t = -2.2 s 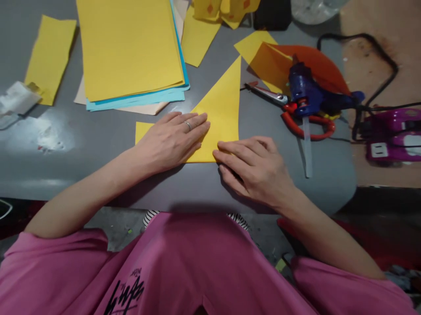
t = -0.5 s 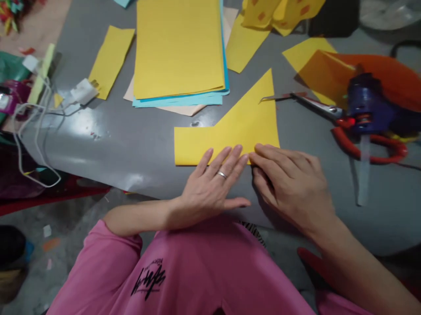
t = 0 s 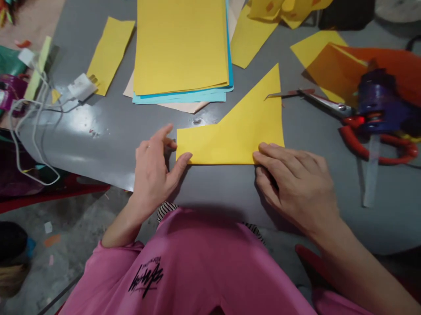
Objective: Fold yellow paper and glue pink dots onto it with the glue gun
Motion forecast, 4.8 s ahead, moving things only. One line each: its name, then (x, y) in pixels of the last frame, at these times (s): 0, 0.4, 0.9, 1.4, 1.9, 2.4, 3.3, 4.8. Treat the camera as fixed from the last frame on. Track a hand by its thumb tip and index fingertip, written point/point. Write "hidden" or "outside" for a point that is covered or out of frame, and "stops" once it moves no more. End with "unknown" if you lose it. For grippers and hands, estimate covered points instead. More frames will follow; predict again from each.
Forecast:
left hand: (191, 155)/(174, 123) (189, 146)/(179, 119) (193, 148)/(178, 117) (191, 143)/(180, 118) (192, 142)/(183, 121) (200, 166)/(234, 162) (151, 154)/(181, 146) (222, 201)/(230, 156)
right hand: (257, 169)/(249, 156) (258, 170)/(246, 155) (257, 167)/(251, 157) (258, 168)/(247, 155) (258, 168)/(247, 155) (258, 168)/(250, 155) (259, 167)/(250, 155) (260, 195)/(285, 160)

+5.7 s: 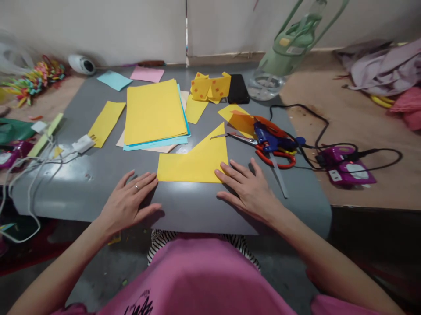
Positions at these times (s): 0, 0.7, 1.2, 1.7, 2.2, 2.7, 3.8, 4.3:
yellow paper folded into a triangle: (204, 162) (192, 160) (195, 167) (198, 168) (197, 171) (199, 171) (198, 156) (196, 153)
curved metal tweezers: (228, 135) (218, 137) (223, 143) (232, 167) (235, 176) (233, 175) (229, 175) (223, 172)
left hand: (161, 203)/(163, 179) (193, 183)/(201, 173) (192, 175)/(194, 158) (194, 173)/(199, 159) (195, 166)/(195, 158) (195, 166)/(196, 157) (207, 172)/(216, 167) (203, 168)/(213, 160)
right hand: (216, 192)/(213, 172) (223, 135)/(221, 135) (225, 146)/(220, 145) (235, 169)/(231, 168) (239, 176)/(234, 176) (238, 175)/(234, 174) (235, 178)/(228, 174) (229, 172)/(223, 170)

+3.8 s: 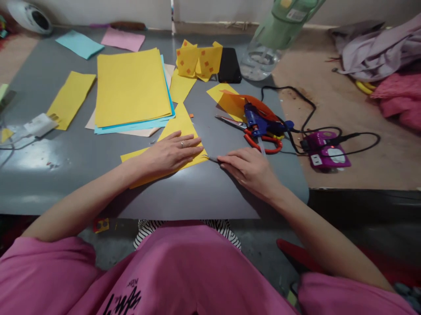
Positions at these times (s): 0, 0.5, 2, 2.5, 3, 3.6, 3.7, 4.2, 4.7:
yellow paper folded into a triangle: (184, 140) (182, 137) (182, 137) (182, 137) (178, 148) (192, 143) stops
curved metal tweezers: (216, 160) (210, 157) (211, 161) (205, 162) (202, 161) (217, 153) (217, 153) (216, 156) (212, 158)
left hand: (193, 157)/(203, 152) (189, 153)/(201, 145) (189, 153)/(201, 144) (190, 153)/(201, 144) (176, 151)/(189, 142) (184, 152)/(195, 140) stops
right hand: (222, 163)/(216, 160) (217, 157)/(211, 155) (218, 166)/(214, 162) (214, 164)/(207, 164) (211, 163)/(206, 162) (223, 155)/(218, 154) (222, 154)/(217, 153) (222, 157)/(217, 157) (220, 159)/(215, 159)

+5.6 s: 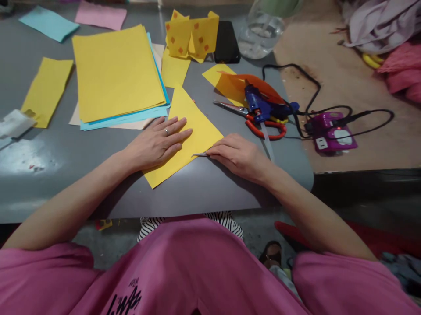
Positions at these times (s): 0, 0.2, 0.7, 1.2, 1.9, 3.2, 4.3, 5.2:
curved metal tweezers: (205, 155) (204, 155) (203, 158) (199, 161) (194, 164) (195, 163) (185, 173) (170, 183)
left hand: (181, 145)/(191, 132) (181, 145)/(191, 132) (181, 145)/(192, 132) (175, 151)/(187, 132) (166, 162)/(176, 144) (166, 171)/(177, 154) stops
right hand: (211, 155)/(208, 155) (210, 156)/(207, 155) (207, 158)/(203, 159) (204, 160)/(200, 160) (199, 162)/(196, 165) (199, 160)/(197, 161) (187, 172)/(187, 173) (176, 180)/(176, 182)

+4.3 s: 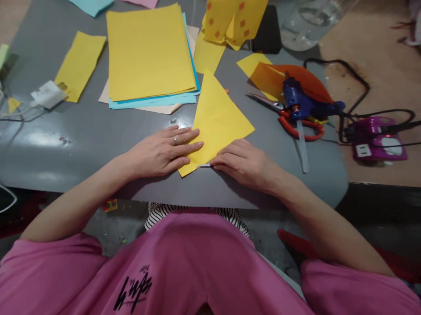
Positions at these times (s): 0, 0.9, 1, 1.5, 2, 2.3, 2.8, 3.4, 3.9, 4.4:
yellow paper folded into a triangle: (218, 122) (217, 121) (216, 121) (216, 120) (216, 120) (216, 124) (220, 128) (213, 127) (222, 117) (206, 140)
wide yellow paper strip: hidden hidden hidden hidden hidden hidden (223, 119) (284, 31) (236, 80) (236, 80)
curved metal tweezers: (208, 165) (193, 173) (193, 174) (197, 174) (192, 177) (212, 172) (260, 100) (275, 105) stops
left hand: (189, 160)/(202, 146) (190, 160)/(202, 146) (189, 160)/(202, 146) (189, 159)/(202, 145) (189, 160)/(201, 145) (190, 159)/(201, 146) (195, 135)/(204, 127) (257, 16)/outside (218, 149)/(210, 136) (205, 146)/(201, 146)
right hand: (213, 164)/(211, 166) (201, 171)/(199, 173) (201, 172)/(198, 173) (207, 175)/(201, 175) (201, 179)/(197, 180) (220, 169)/(218, 170) (275, 96)/(266, 94) (223, 153)/(221, 127) (224, 140)/(225, 130) (224, 156)/(223, 131)

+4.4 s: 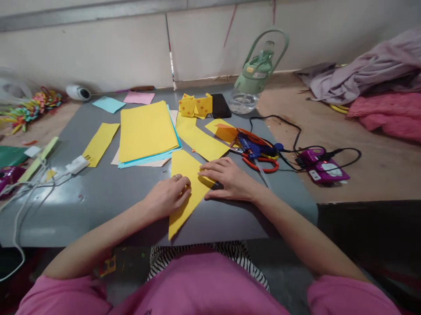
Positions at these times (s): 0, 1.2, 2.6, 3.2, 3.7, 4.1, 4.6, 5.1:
yellow paper folded into a triangle: (188, 182) (188, 170) (184, 170) (187, 169) (187, 170) (185, 170) (186, 170) (194, 170)
left hand: (187, 187)/(186, 187) (181, 184)/(177, 187) (153, 181)/(155, 181) (173, 182)/(169, 187) (171, 183)/(172, 182) (178, 192)/(192, 183) (176, 191)/(191, 183) (187, 193)/(200, 183)
right hand: (204, 194)/(200, 174) (201, 183)/(204, 184) (205, 178)/(213, 182) (202, 178)/(207, 182) (204, 179)/(211, 183) (211, 176)/(216, 181) (219, 176)/(223, 178) (216, 189)/(203, 183)

